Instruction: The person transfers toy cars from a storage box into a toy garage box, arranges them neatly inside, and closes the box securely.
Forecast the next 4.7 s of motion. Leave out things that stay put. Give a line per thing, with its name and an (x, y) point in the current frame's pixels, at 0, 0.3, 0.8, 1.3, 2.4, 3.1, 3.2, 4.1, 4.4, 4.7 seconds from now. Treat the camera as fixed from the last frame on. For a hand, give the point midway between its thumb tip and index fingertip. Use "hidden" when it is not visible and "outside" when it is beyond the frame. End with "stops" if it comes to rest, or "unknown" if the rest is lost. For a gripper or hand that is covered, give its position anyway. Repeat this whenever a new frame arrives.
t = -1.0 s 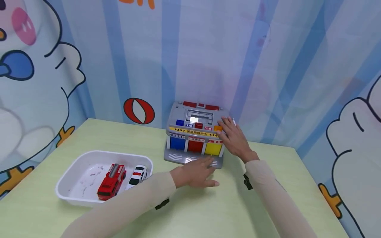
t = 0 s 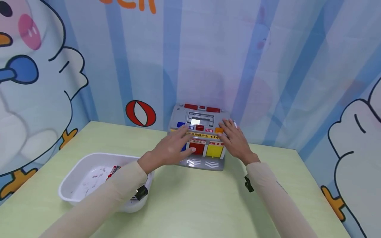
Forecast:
left hand: (194, 141) (186, 126) unknown

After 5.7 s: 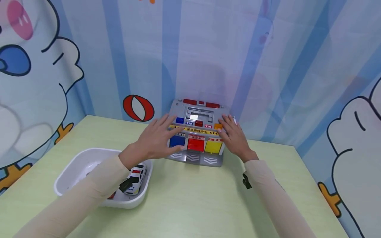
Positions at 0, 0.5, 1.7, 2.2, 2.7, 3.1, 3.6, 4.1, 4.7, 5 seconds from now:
red toy fire truck: (113, 195) (113, 195) (112, 180) (112, 181) (113, 182) (114, 181) (114, 181) (113, 180) (118, 174) (125, 173)
left hand: (183, 136) (167, 151) (129, 181) (128, 186) (128, 188) (127, 189) (127, 189) (125, 187) (128, 180) (135, 177)

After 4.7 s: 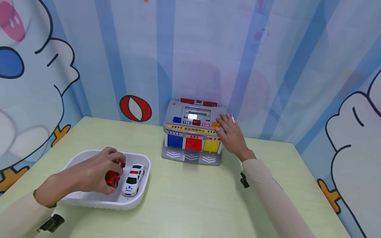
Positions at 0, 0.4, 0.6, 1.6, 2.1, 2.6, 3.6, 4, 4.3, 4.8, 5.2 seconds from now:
red toy fire truck: (114, 177) (122, 174) (130, 173) (166, 173) (177, 174) (185, 176) (193, 175) (194, 174) (195, 174) (193, 159) hidden
left hand: (126, 181) (132, 178) (140, 176) (171, 176) (180, 176) (187, 179) (194, 180) (198, 175) (198, 174) (199, 167) (197, 164)

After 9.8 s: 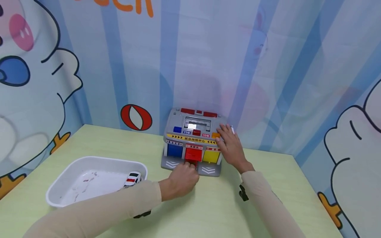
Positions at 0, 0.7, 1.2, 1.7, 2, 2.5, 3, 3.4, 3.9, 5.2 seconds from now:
left hand: (192, 173) (198, 174) (199, 178) (196, 177) unknown

